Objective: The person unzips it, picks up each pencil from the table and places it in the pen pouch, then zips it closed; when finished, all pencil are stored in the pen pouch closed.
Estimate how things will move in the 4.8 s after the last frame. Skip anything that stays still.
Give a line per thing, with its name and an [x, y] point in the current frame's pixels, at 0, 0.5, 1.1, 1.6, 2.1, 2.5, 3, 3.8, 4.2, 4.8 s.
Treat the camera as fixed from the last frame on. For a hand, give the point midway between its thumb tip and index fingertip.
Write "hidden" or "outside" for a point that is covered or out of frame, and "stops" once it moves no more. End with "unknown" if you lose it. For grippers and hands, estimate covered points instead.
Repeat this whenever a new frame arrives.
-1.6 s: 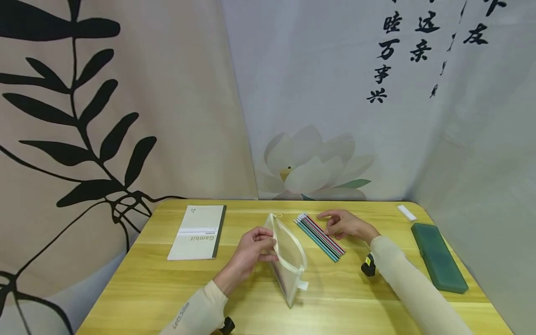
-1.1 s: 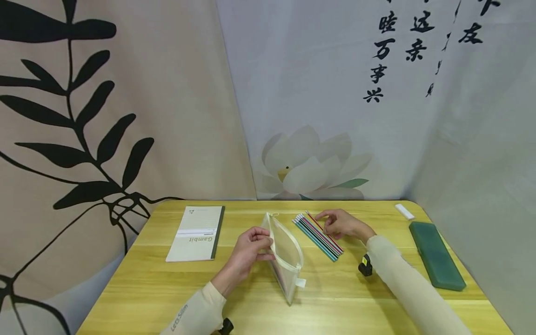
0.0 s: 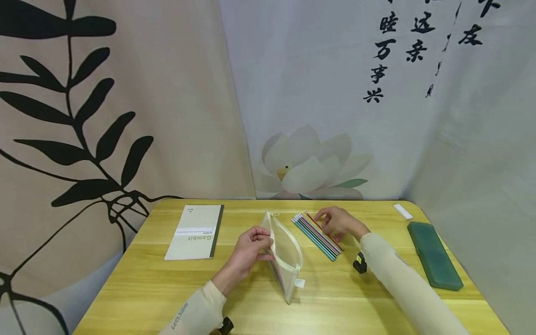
cream mesh pen pouch: [283, 259] [284, 260] [284, 260] [286, 262] [285, 272] [285, 275] [286, 276] [284, 274] [286, 275] [281, 267]
dark red striped pencil: [325, 232] [328, 230] [328, 228] [315, 231] [302, 254] [296, 256] [295, 256] [294, 261] [293, 262] hidden
left hand: [267, 239] [269, 240] [270, 240] [272, 240] [273, 246] [276, 248] [277, 249] [278, 247] [279, 247] [270, 243]
right hand: [314, 226] [316, 225] [317, 221] [304, 221] [287, 243] [280, 242] [280, 245] [280, 252] [280, 252] [294, 231]

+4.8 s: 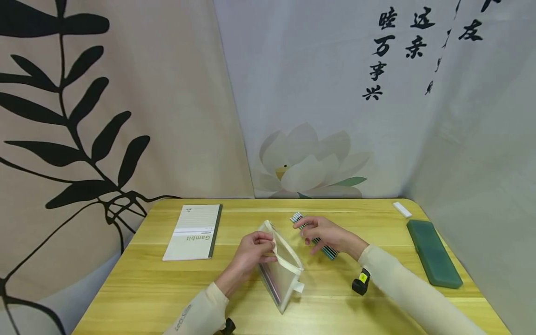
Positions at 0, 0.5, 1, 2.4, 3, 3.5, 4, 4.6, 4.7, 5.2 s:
light blue striped pencil: [320, 233] [320, 233] [320, 233] [323, 232] [324, 230] [324, 229] [325, 228] [304, 224] [299, 226] [284, 240]
right hand: [293, 230] [310, 220] [310, 223] [313, 226] [313, 225] [312, 223] [314, 219] [293, 214] [289, 217] [275, 229]

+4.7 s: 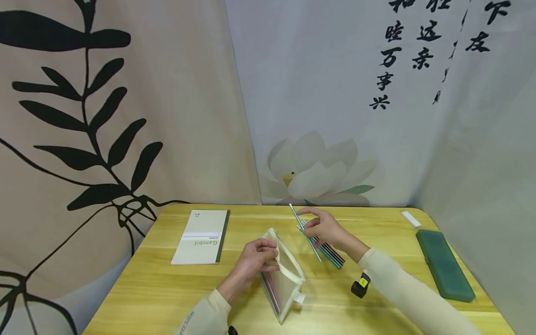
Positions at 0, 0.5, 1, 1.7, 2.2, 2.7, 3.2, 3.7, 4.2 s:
light blue striped pencil: [306, 233] [290, 246] [291, 245] [287, 251] [285, 254] stops
right hand: [295, 223] [282, 235] [285, 234] [281, 244] [280, 249] [280, 247] [282, 244] [284, 246] [283, 248]

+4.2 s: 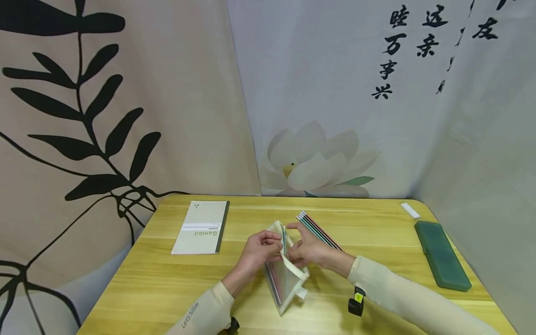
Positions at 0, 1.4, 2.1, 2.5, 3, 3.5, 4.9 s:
cream mesh pen pouch: [285, 270] [281, 263] [282, 259] [282, 259] [282, 259] [280, 258] [277, 254]
pink-red pencil: [324, 232] [324, 232] [324, 232] [324, 232] [325, 231] [327, 230] [336, 229]
left hand: [276, 242] [267, 237] [268, 235] [267, 236] [267, 236] [266, 235] [261, 232]
right hand: [283, 240] [318, 213] [317, 220] [315, 223] [315, 225] [316, 225] [324, 224]

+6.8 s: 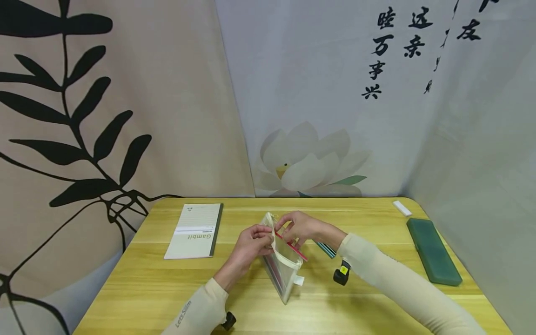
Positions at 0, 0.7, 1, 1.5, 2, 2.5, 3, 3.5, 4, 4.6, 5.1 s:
cream mesh pen pouch: [282, 261] [282, 261] [280, 258] [280, 257] [279, 257] [277, 253] [271, 256] [269, 257] [270, 255] [275, 256] [276, 256]
left hand: [267, 235] [269, 235] [266, 232] [266, 232] [265, 231] [262, 231] [256, 234] [256, 234] [257, 232] [260, 233] [263, 233]
right hand: [275, 236] [273, 239] [273, 238] [276, 243] [274, 242] [284, 227] [304, 218] [306, 222] stops

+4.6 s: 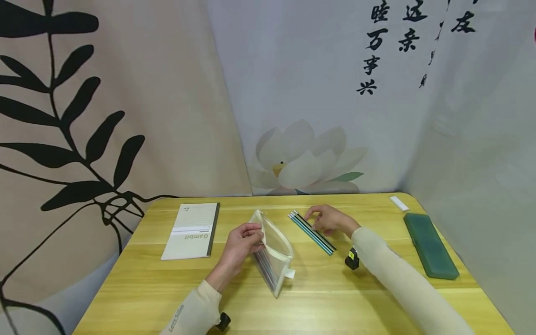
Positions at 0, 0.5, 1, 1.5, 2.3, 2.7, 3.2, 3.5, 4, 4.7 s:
cream mesh pen pouch: [272, 254] [274, 255] [274, 254] [276, 253] [274, 253] [273, 253] [273, 253] [274, 254] [278, 257] [282, 260]
black striped pencil: [316, 231] [317, 229] [318, 229] [318, 229] [319, 229] [320, 228] [316, 228] [306, 233] [295, 239] [286, 241]
left hand: [257, 232] [260, 231] [260, 230] [263, 230] [260, 229] [258, 229] [259, 230] [260, 231] [265, 232] [269, 233]
right hand: [303, 223] [306, 222] [306, 222] [306, 221] [306, 220] [307, 221] [301, 221] [292, 226] [277, 232] [271, 233]

